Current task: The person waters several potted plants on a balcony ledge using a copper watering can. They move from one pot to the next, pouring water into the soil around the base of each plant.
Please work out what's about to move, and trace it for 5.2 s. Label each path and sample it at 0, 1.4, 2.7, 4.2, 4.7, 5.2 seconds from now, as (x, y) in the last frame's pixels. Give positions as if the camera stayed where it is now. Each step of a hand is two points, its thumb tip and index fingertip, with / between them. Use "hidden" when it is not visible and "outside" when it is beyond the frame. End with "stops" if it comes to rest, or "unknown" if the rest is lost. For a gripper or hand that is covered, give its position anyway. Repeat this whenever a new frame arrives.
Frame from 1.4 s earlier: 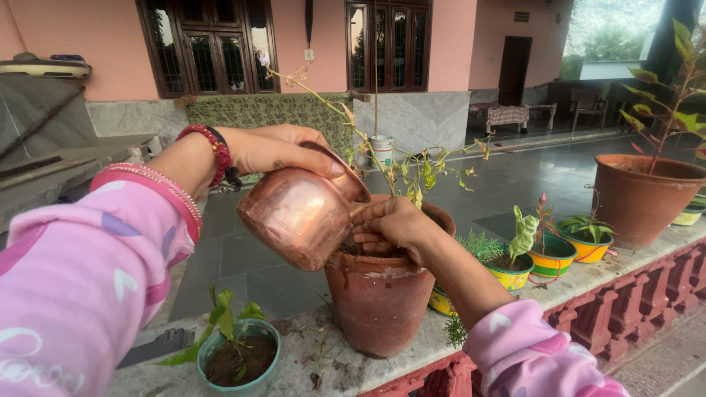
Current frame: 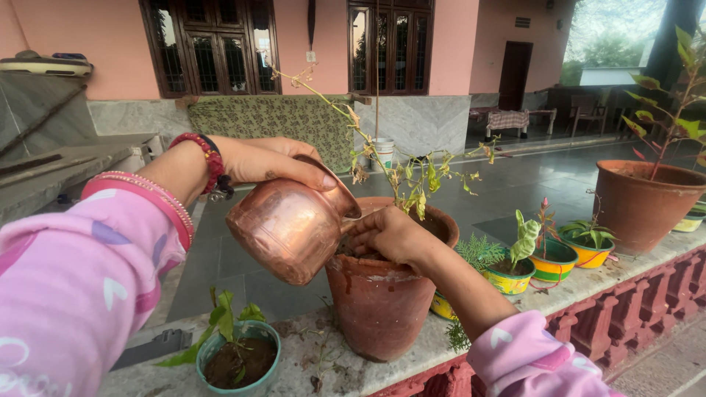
copper watering can: (291, 226) (457, 207) (522, 221) (542, 194) stops
left hand: (326, 184)/(326, 187) (488, 161)/(464, 145) (433, 229)/(439, 232) (431, 221)/(433, 222) (431, 220)/(436, 222) (428, 232)/(427, 233)
right hand: (367, 244)/(347, 234) (485, 208)/(474, 194) (502, 212)/(489, 199) (515, 198)/(480, 182) (513, 199)/(472, 183) (509, 203)/(475, 183)

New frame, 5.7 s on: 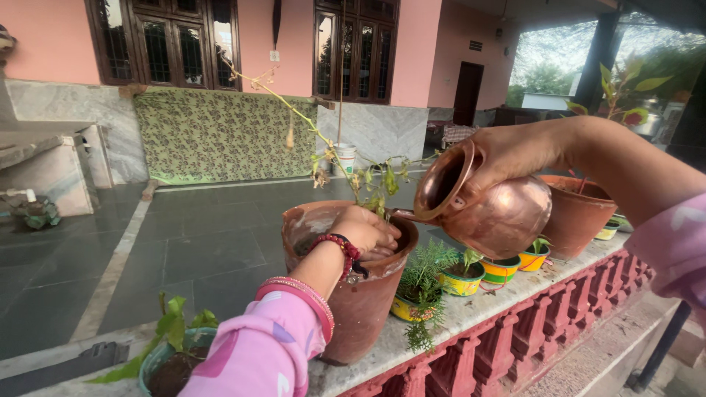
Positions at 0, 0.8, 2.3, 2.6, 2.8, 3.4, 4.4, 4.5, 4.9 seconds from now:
copper watering can: (490, 205) (485, 200) (486, 207) (465, 196) (457, 193) (434, 182) (426, 181) (427, 183) (442, 187)
left hand: (392, 241)/(398, 236) (392, 239)/(393, 238) (336, 230)/(335, 220) (340, 239)/(333, 206) (342, 239)/(333, 203) (343, 238)/(333, 202) (339, 236)/(334, 214) stops
right hand: (459, 209)/(434, 190) (454, 202)/(435, 184) (458, 209)/(442, 196) (440, 194)/(432, 179) (438, 190)/(421, 179) (418, 185)/(392, 167) (413, 179)/(383, 169) (414, 180)/(389, 169) (431, 183)/(408, 169)

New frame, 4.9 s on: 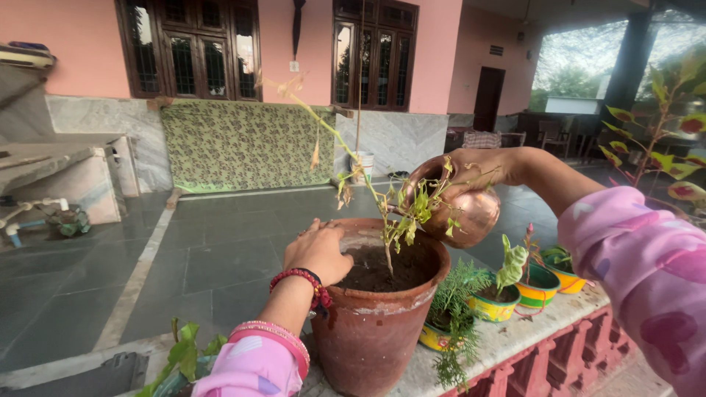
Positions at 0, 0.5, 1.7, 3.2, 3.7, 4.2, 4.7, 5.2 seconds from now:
copper watering can: (458, 207) (510, 231) (521, 260) (487, 253) (510, 246) (499, 240) (476, 229) (494, 246)
left hand: (346, 257)/(340, 229) (346, 257)/(342, 227) (352, 243)/(357, 231) (324, 256)/(329, 229) (373, 272)/(372, 272) (377, 263)/(365, 257) (376, 264)/(373, 254) (375, 263)/(380, 259)
right hand: (446, 204)/(419, 186) (487, 217)/(470, 214) (487, 266)/(456, 240) (436, 250)/(443, 239) (463, 246)/(470, 230) (460, 231)/(471, 219) (441, 215)/(449, 210) (458, 233)/(455, 218)

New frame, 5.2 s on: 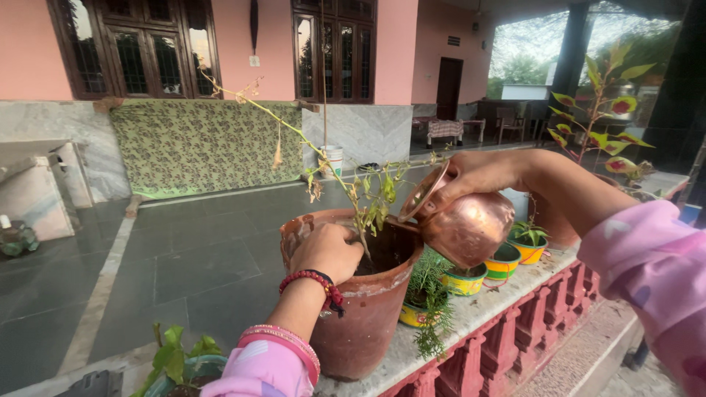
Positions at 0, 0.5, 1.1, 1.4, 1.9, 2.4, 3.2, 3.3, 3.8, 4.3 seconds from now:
copper watering can: (462, 221) (477, 238) (463, 240) (462, 238) (484, 243) (545, 290) (586, 298) (588, 292) (557, 266) (541, 254)
left hand: (357, 246)/(360, 243) (356, 227)/(354, 227) (353, 230)/(349, 225) (349, 229)/(346, 226) (368, 229)/(359, 242) (383, 235)/(373, 253) (483, 308)/(488, 273) (485, 298)/(483, 264) (534, 271)/(501, 256) (563, 276)/(508, 244)
right hand: (430, 210)/(426, 199) (455, 231)/(442, 206) (446, 236)/(435, 193) (448, 225)/(446, 203) (472, 233)/(448, 207) (547, 290)/(509, 255) (586, 300)/(556, 266) (586, 292)/(557, 261) (558, 266)/(541, 235) (549, 255)/(536, 228)

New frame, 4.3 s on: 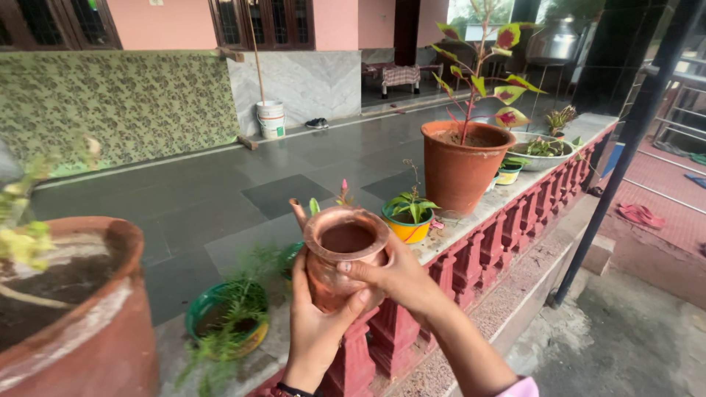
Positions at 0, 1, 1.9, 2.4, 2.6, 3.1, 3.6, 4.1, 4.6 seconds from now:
copper watering can: (345, 260) (459, 182) (543, 132) (525, 111) (519, 108) (512, 102) (495, 97) (480, 95) (490, 96)
left hand: (365, 294)/(312, 246) (484, 213)/(429, 183) (460, 145)/(448, 125) (501, 135)/(493, 131) (493, 137)/(480, 142) (491, 138)/(473, 147) (491, 137)/(470, 143) stops
right hand: (343, 267)/(352, 220) (465, 212)/(474, 164) (549, 148)/(559, 118) (532, 121)/(532, 93) (528, 119)/(523, 90) (523, 110)/(512, 85) (505, 106)/(494, 77) (492, 107)/(478, 77) (498, 104)/(486, 78)

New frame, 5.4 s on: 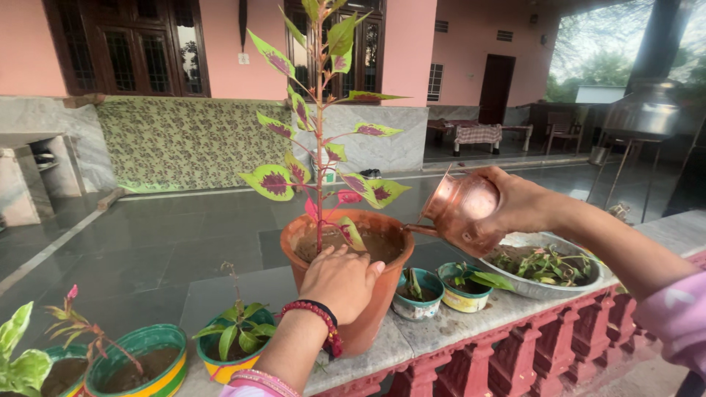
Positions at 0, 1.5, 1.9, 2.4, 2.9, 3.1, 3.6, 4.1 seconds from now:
copper watering can: (466, 212) (476, 225) (461, 213) (428, 203) (427, 201) (435, 205) (474, 169) (486, 139)
left hand: (378, 263)/(364, 259) (303, 261)/(308, 245) (316, 255)/(309, 234) (322, 251)/(304, 225) (320, 251)/(303, 225) (319, 251)/(301, 226) (318, 252)/(301, 227) (315, 253)/(301, 233)
right hand: (471, 233)/(474, 174) (478, 240)/(491, 202) (462, 224)/(481, 194) (423, 208)/(438, 182) (419, 206)/(434, 181) (432, 211)/(445, 180) (477, 177)/(488, 141) (493, 143)/(504, 108)

